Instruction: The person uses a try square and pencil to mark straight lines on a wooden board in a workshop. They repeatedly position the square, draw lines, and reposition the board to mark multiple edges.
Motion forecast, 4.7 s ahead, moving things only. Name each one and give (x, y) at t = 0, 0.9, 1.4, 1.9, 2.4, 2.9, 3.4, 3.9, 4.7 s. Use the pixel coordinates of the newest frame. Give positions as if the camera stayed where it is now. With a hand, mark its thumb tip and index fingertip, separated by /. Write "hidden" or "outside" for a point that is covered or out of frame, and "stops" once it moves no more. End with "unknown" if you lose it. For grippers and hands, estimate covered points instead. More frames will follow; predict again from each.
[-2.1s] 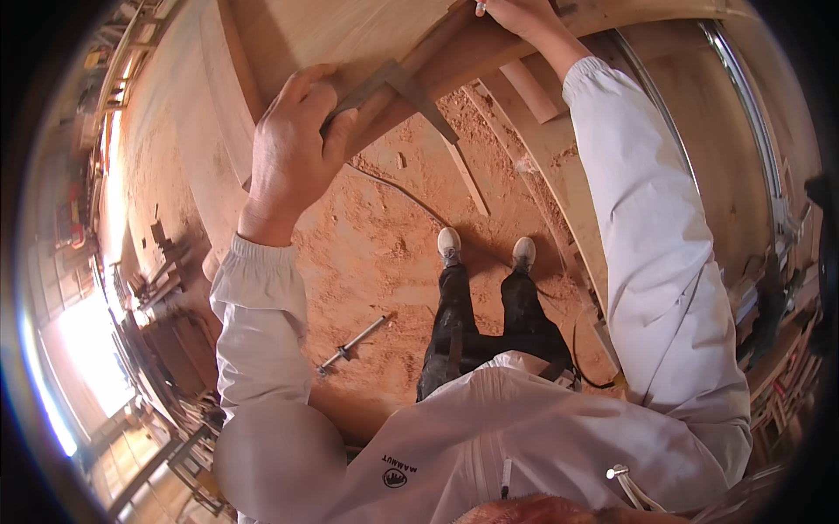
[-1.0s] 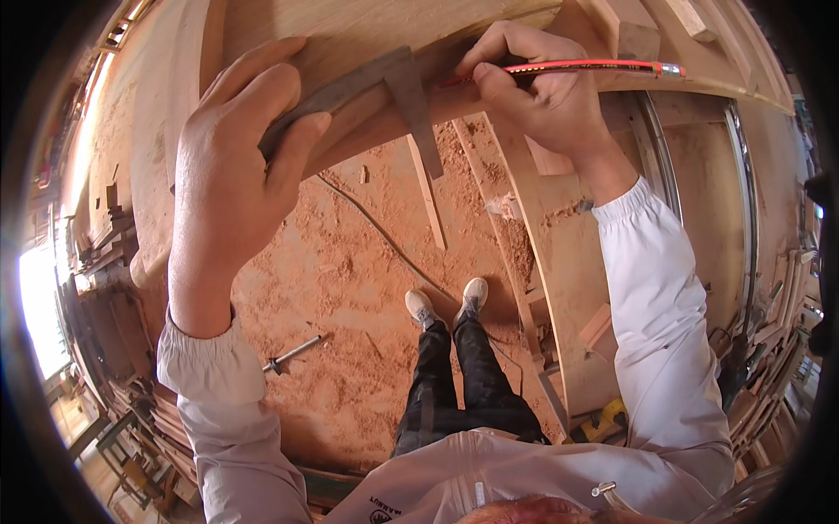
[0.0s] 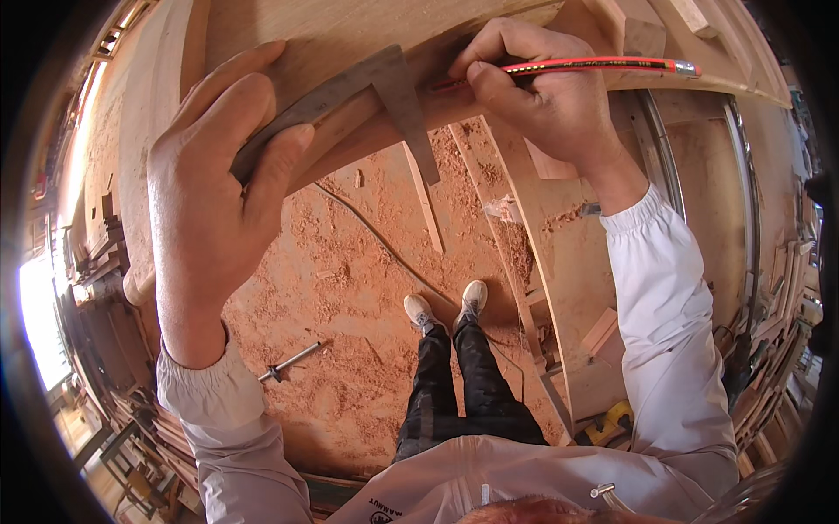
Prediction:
red pencil: (577, 63) (582, 64) (583, 66) (582, 69) (579, 69) (582, 75) (581, 73) (582, 78) (575, 83)
left hand: (292, 130)/(259, 133) (300, 124)/(246, 153) (295, 126)/(242, 151) (294, 128)/(243, 154) (291, 127)/(252, 135) (297, 127)/(251, 138) (299, 126)/(256, 132) (295, 126)/(250, 141) (291, 127)/(247, 146)
right hand: (474, 72)/(465, 75) (480, 73)/(469, 75) (476, 76)/(469, 78) (477, 76)/(471, 78) (473, 75)/(467, 76) (478, 79)/(474, 81) (474, 84)/(473, 86) (475, 83)/(474, 85) (465, 95)/(468, 95)

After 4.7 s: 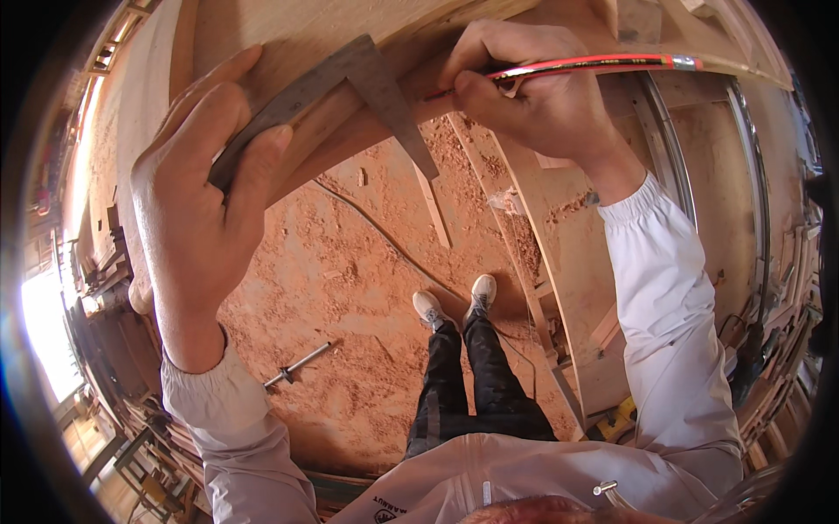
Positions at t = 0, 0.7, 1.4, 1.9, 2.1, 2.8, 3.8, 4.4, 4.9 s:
metal try square: (357, 59) (356, 53) (372, 59) (368, 54) (358, 55) (367, 65) (375, 59) (365, 57) (361, 60)
red pencil: (566, 64) (594, 35) (468, 86) (513, 56) (531, 46) (573, 23) (523, 94) hidden hidden
long wooden board: (410, 65) (410, 65) (410, 65) (426, 41) (422, 47) (430, 60) (351, 111) (432, 61) (431, 59)
left hand: (273, 130)/(232, 154) (281, 116)/(251, 114) (277, 117)/(244, 129) (289, 110)/(247, 111) (285, 108)/(249, 98) (280, 115)/(241, 133) (305, 102)/(265, 95) (301, 97)/(251, 114) (296, 100)/(249, 120)
right hand: (450, 84)/(454, 84) (507, 26)/(481, 39) (384, 81)/(377, 2) outside outside outside (394, 68)/(405, 38) outside outside

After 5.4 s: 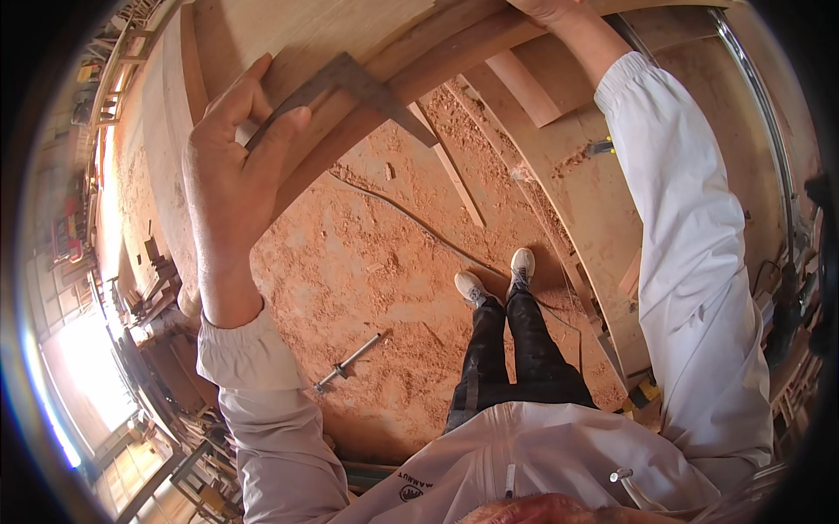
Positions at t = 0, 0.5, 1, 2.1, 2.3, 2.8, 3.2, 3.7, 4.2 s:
red pencil: hidden (502, 183) (454, 155) (463, 143) (466, 158) (468, 165) (470, 158) (507, 173) (485, 152)
left hand: (298, 109)/(264, 134) (302, 105)/(281, 105) (295, 106)/(265, 133) (302, 105)/(274, 128) (300, 103)/(275, 123) (306, 102)/(273, 129) (302, 102)/(275, 126) (300, 103)/(277, 121) (302, 103)/(265, 136)
right hand: outside (463, 124)/(472, 115) (388, 119)/(394, 114) (396, 117)/(406, 114) (408, 115)/(414, 109) (419, 119)/(425, 109) (411, 113)/(411, 105) (447, 107)/(443, 101) (424, 121)/(423, 107)

